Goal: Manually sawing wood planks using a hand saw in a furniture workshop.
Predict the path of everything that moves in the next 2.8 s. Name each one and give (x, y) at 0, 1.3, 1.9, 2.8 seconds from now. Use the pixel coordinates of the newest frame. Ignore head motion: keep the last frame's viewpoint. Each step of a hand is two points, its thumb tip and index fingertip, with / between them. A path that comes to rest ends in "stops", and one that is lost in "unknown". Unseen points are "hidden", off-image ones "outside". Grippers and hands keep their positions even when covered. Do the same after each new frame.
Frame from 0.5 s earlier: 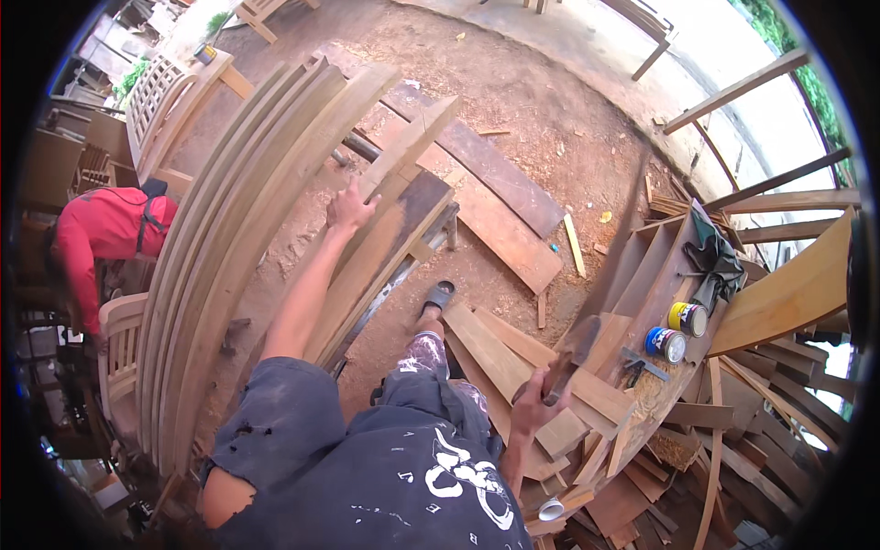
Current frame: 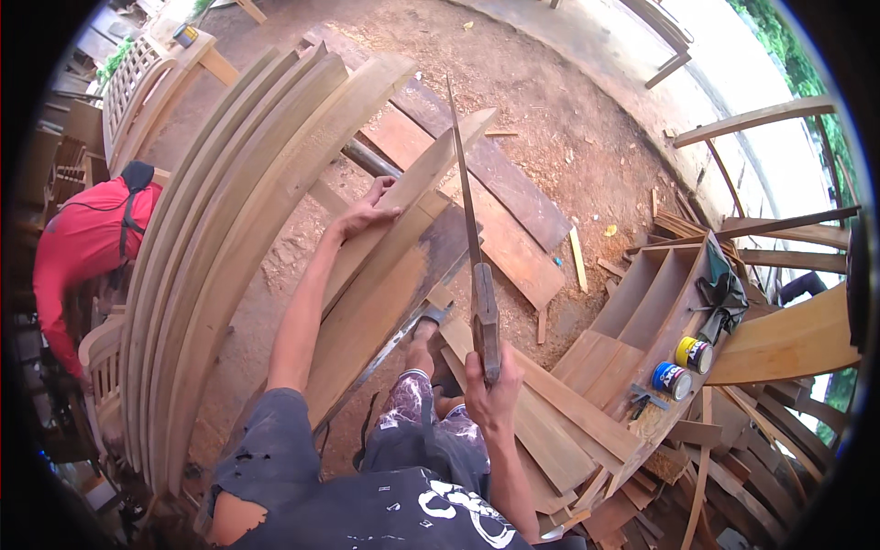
hand saw with wooden handle: (472, 231) (478, 271) (483, 308) (471, 156)
right hand: (474, 356)/(487, 339) (483, 363)/(499, 335) (483, 407)/(504, 380) (476, 205)/(491, 189)

